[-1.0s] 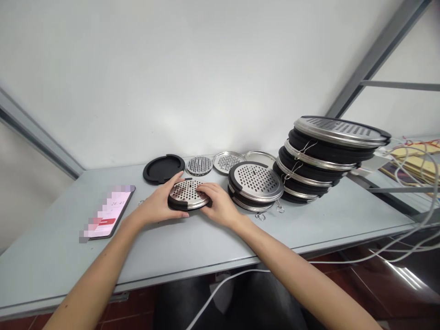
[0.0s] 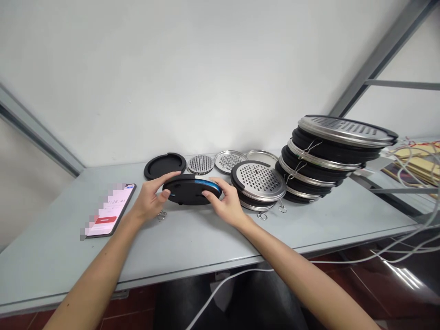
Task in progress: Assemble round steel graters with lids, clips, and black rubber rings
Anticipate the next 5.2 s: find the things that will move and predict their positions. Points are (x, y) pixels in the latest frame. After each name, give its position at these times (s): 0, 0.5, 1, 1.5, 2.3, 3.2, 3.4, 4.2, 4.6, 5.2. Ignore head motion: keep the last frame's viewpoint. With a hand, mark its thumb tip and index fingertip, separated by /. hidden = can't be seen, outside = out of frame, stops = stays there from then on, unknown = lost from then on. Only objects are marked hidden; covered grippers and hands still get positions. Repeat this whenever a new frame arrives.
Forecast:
round steel grater with black lid and blue edge: (192, 190) (195, 188) (197, 192) (197, 202) (196, 204) (191, 199) stops
small metal wire clip: hidden hidden hidden (150, 198) (150, 198) hidden hidden (154, 193) (156, 193) (169, 186)
left hand: (172, 188)/(180, 174) (186, 198)/(175, 162) (197, 219)/(194, 171) (195, 229)/(199, 181) (196, 229)/(199, 188) (179, 186)/(183, 180) (179, 188)/(184, 183) (158, 185)/(156, 189) (157, 195)/(158, 194) (168, 179)/(167, 177)
right hand: (204, 192)/(204, 182) (211, 185)/(208, 177) (212, 183)/(209, 172) (207, 186)/(203, 186) (203, 192)/(209, 183) (189, 228)/(195, 191) (189, 224)/(195, 191) (193, 223)/(195, 191) (193, 223)/(195, 191) (195, 217)/(193, 193)

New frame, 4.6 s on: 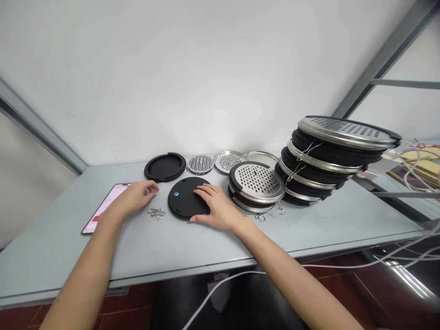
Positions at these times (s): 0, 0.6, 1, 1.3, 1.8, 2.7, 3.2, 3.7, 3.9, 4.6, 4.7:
small metal wire clip: (154, 192) (166, 186) (187, 197) (189, 200) (190, 201) (201, 189) (200, 191) (193, 197) (190, 195) (203, 174) (202, 174)
left hand: (155, 194)/(157, 193) (166, 179)/(165, 177) (184, 193)/(181, 192) (186, 195)/(185, 194) (187, 195)/(188, 193) (188, 194)/(189, 182) (188, 196)/(187, 190) (196, 219)/(179, 212) (196, 218)/(181, 218) (199, 195)/(196, 178) (202, 199)/(199, 179)
right hand: (190, 223)/(193, 191) (192, 217)/(191, 193) (193, 209)/(189, 194) (194, 204)/(190, 200) (195, 202)/(192, 203) (204, 193)/(200, 195) (205, 195)/(200, 198) (196, 199)/(196, 206) (195, 196)/(194, 201) (203, 168)/(199, 167) (203, 172)/(198, 171)

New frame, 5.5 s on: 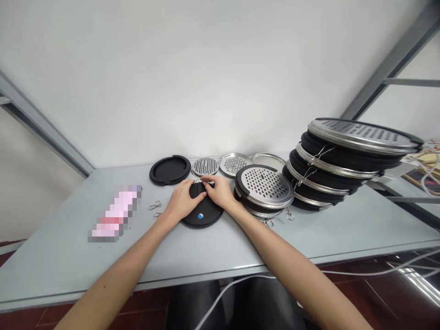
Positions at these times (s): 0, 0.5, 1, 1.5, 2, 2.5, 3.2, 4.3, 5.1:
left hand: (203, 192)/(198, 183) (195, 185)/(199, 183) (193, 182)/(197, 180) (194, 179)/(198, 178) (193, 180)/(196, 179) (193, 181)/(197, 181) (195, 182)/(198, 182) (202, 191)/(199, 179) (201, 188)/(201, 184)

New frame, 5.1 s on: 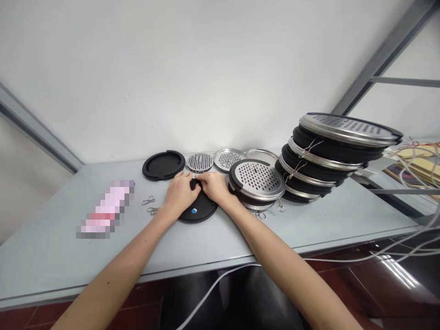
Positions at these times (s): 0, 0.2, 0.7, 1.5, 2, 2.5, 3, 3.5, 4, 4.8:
round steel grater with black lid and blue edge: (195, 200) (195, 200) (196, 199) (195, 199) (196, 199) (196, 199) (195, 199) (196, 199) (195, 192) (182, 183)
left hand: (195, 183)/(195, 180) (196, 184)/(196, 180) (196, 185)/(194, 177) (195, 185)/(197, 181) (196, 185)/(197, 181) (197, 184)/(200, 178) (196, 184)/(199, 174) (205, 208)/(203, 182) (196, 215)/(200, 187) (160, 167)/(178, 168)
right hand: (202, 180)/(194, 178) (202, 179)/(194, 180) (202, 180)/(195, 179) (201, 181)/(195, 181) (201, 181)/(195, 181) (203, 180)/(197, 180) (203, 178)/(197, 176) (203, 177)/(197, 175) (202, 169)/(199, 173) (195, 168)/(197, 172)

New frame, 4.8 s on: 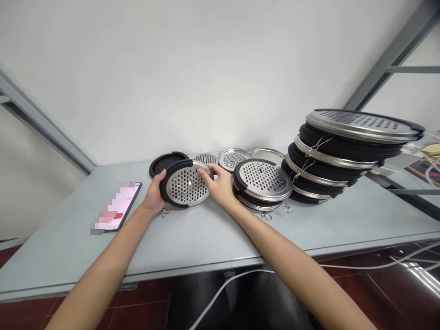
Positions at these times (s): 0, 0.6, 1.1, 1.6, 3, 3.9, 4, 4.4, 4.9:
round steel grater with black lid and blue edge: (186, 183) (193, 193) (193, 196) (192, 196) (196, 194) (193, 191) stops
left hand: (165, 168)/(182, 169) (189, 187)/(185, 167) (195, 196)/(193, 180) (194, 193)/(193, 179) (198, 205)/(195, 183) (192, 210)/(194, 184) (192, 211)/(193, 184) (193, 209)/(194, 183) (195, 212)/(192, 178)
right hand: (199, 169)/(201, 172) (203, 171)/(201, 178) (203, 174)/(203, 178) (201, 177)/(205, 178) (222, 159)/(211, 154) (208, 163)/(202, 171) (209, 164)/(203, 171) (209, 167)/(212, 164) (215, 164)/(211, 164)

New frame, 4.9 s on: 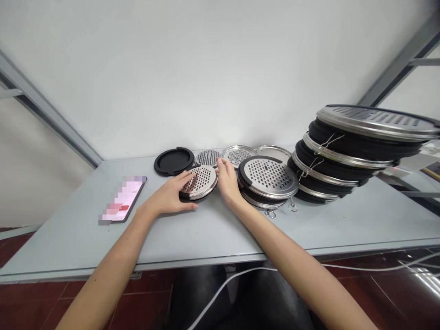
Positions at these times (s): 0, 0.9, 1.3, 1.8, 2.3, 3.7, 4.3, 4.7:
round steel grater with black lid and blue edge: (198, 183) (197, 177) (193, 171) (194, 173) (193, 172) (193, 171) stops
small metal wire clip: hidden (218, 167) (212, 166) (212, 167) (211, 169) (209, 167) (209, 164) (207, 159)
left hand: (198, 206)/(196, 173) (195, 190)/(195, 171) (190, 180)/(189, 168) (191, 182)/(191, 169) (191, 181)/(190, 169) (191, 180)/(191, 167) (187, 174)/(190, 171) (179, 167)/(183, 166)
right hand: (220, 159)/(216, 160) (221, 163)/(220, 161) (210, 168)/(214, 164) (211, 167)/(213, 163) (212, 171)/(213, 166) (212, 170)/(208, 170) (211, 166)/(207, 166) (212, 166)/(209, 162)

